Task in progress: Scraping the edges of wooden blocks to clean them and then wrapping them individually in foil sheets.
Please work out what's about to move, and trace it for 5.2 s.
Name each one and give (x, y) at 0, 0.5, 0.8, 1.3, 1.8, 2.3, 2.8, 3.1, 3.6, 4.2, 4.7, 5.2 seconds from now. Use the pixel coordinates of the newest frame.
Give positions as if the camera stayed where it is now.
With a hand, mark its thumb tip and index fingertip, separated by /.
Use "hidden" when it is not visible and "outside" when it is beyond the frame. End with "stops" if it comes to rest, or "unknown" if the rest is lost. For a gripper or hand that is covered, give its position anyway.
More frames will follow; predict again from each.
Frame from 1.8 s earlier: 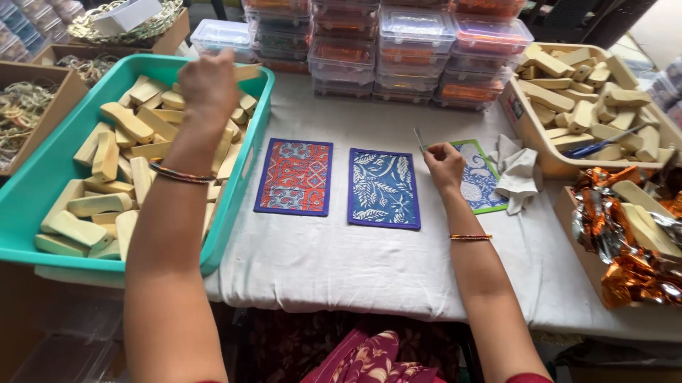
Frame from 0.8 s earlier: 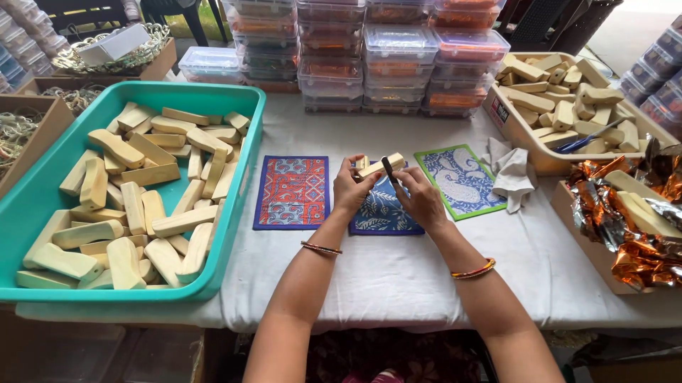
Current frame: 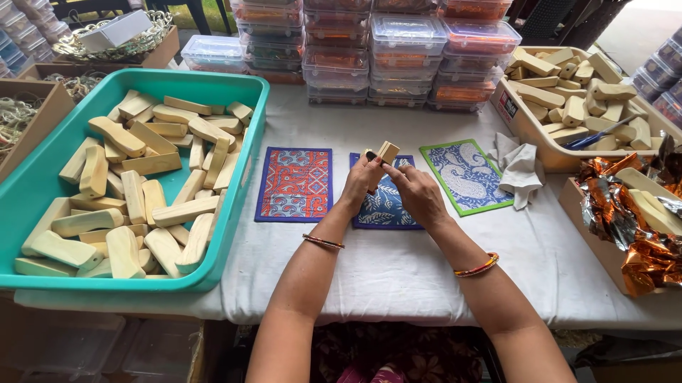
pale wooden block: (369, 155) (367, 154) (366, 154) (368, 153) (366, 153) (369, 154) (368, 153) (368, 152) (368, 151) (366, 147) (357, 156) (352, 160)
small scraping knife: (382, 164) (386, 160) (392, 155) (392, 159) (386, 165) (392, 161) (392, 160) (392, 161) (395, 160) (380, 175) (414, 148) (401, 159)
left hand: (377, 157)/(383, 161) (364, 152)/(379, 156) (369, 156)/(384, 153) (371, 157)/(382, 150) (367, 158)/(379, 150) (367, 166)/(379, 154) (339, 150)/(373, 150) (342, 151)/(377, 152) (345, 149)/(380, 153) (363, 149)/(375, 147) (365, 153)/(378, 146) (369, 156)/(374, 147)
right hand: (395, 181)/(385, 163) (396, 176)/(396, 158) (397, 171)/(401, 163) (397, 173)/(405, 174) (396, 173)/(403, 173) (395, 175)/(402, 172) (396, 175)/(401, 170) (394, 173)/(399, 167) (395, 172)/(400, 173) (388, 183)/(398, 184) (417, 162)/(422, 170) (405, 171)/(412, 176)

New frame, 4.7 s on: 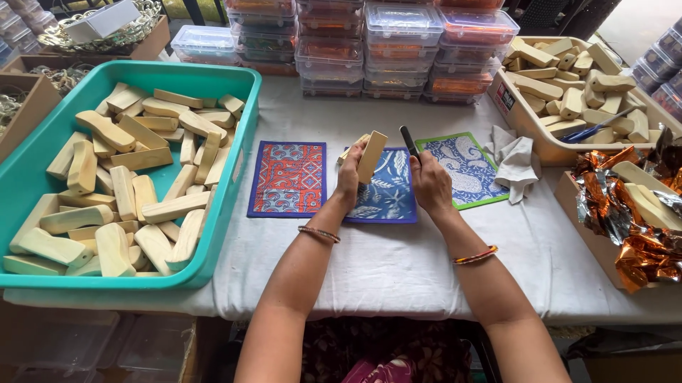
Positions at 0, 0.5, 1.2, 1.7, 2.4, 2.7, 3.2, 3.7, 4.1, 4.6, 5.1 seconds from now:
pale wooden block: (352, 150) (347, 155) (338, 179) hidden hidden hidden hidden hidden hidden hidden hidden
small scraping knife: (409, 143) (396, 153) (402, 145) (374, 163) (373, 170) (373, 172) (376, 171) (380, 162) (374, 169) stops
left hand: (360, 148)/(373, 141) (364, 151)/(369, 141) (363, 154)/(353, 142) (362, 153)/(373, 140) (356, 151)/(370, 140) (354, 148)/(372, 139) (363, 151)/(373, 140) stops
right hand: (413, 157)/(417, 165) (400, 166)/(407, 171) (411, 159)/(410, 164) (386, 168)/(392, 171) stops

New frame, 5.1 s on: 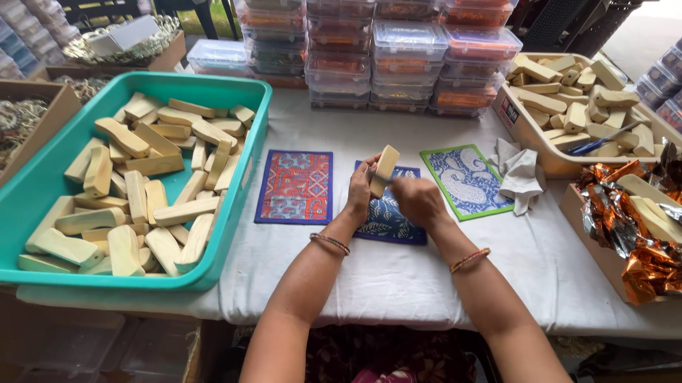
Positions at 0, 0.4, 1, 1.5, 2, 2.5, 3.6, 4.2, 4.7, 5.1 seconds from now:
small scraping knife: (383, 180) (390, 178) (380, 184) (381, 183) (392, 181) (385, 183) (393, 169) (392, 173) (389, 175) (393, 168)

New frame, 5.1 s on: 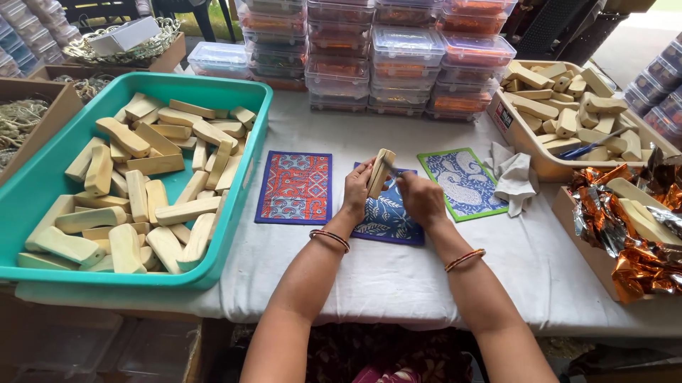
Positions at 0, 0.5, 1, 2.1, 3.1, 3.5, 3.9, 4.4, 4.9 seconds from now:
pale wooden block: (379, 172) (376, 174) (383, 171) (400, 212) stops
pale wooden block: hidden hidden hidden (385, 162) (383, 174) (363, 167) (380, 171) stops
small scraping knife: (392, 170) (389, 168) (377, 189) (389, 179) (376, 193) (401, 172) (390, 174) (406, 158) (398, 164)
left hand: (369, 164)/(382, 156) (364, 161)/(375, 157) (367, 163)/(375, 156) (375, 166)/(379, 148) (357, 157)/(382, 158) (353, 157)/(356, 156) (371, 163)/(378, 159) stops
right hand: (393, 184)/(402, 189) (394, 185)/(402, 191) (391, 190)/(398, 188) (401, 183)/(407, 183) (391, 189)/(399, 193) (406, 181)/(407, 198) (397, 182)/(407, 187) (412, 170)/(418, 176) (399, 183)/(405, 188)

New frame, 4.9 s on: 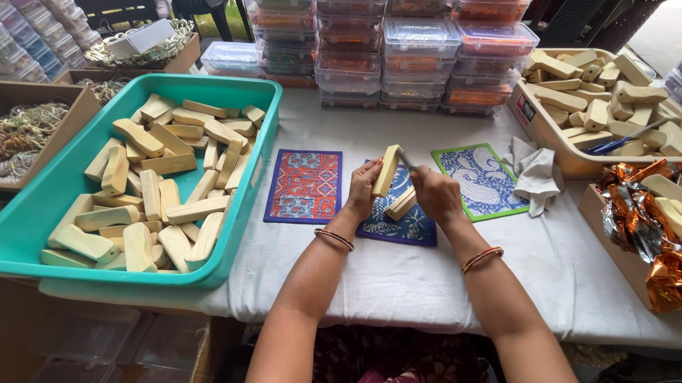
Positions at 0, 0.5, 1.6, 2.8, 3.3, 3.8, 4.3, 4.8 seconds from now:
small scraping knife: (407, 161) (403, 167) (385, 185) (383, 189) (383, 186) (382, 188) (409, 161) (400, 168)
right hand: (408, 180)/(414, 184) (405, 178)/(413, 182) (401, 182)/(413, 190) (395, 191)/(406, 193) (396, 189)/(405, 191) (396, 186)/(406, 192) (415, 172)/(420, 177) (404, 184)/(411, 187)

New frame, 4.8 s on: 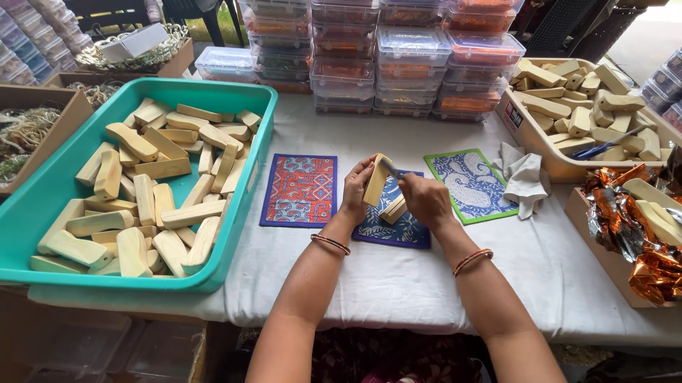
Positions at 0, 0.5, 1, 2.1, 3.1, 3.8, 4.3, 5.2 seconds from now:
small scraping knife: (392, 170) (392, 166) (417, 160) (393, 167) (377, 188) (380, 188) (384, 180) (420, 159)
left hand: (370, 164)/(379, 155) (376, 166)/(385, 160) (364, 163)/(370, 155) (374, 170)/(383, 160) (370, 165)/(379, 157) (370, 165)/(380, 159) (348, 159)/(379, 160) (408, 200)/(391, 183)
right hand: (396, 186)/(403, 189) (393, 185)/(402, 189) (423, 172)/(422, 182) (397, 186)/(404, 190) (388, 192)/(399, 195) (386, 192)/(398, 197) (389, 190)/(401, 195) (427, 172)/(431, 179)

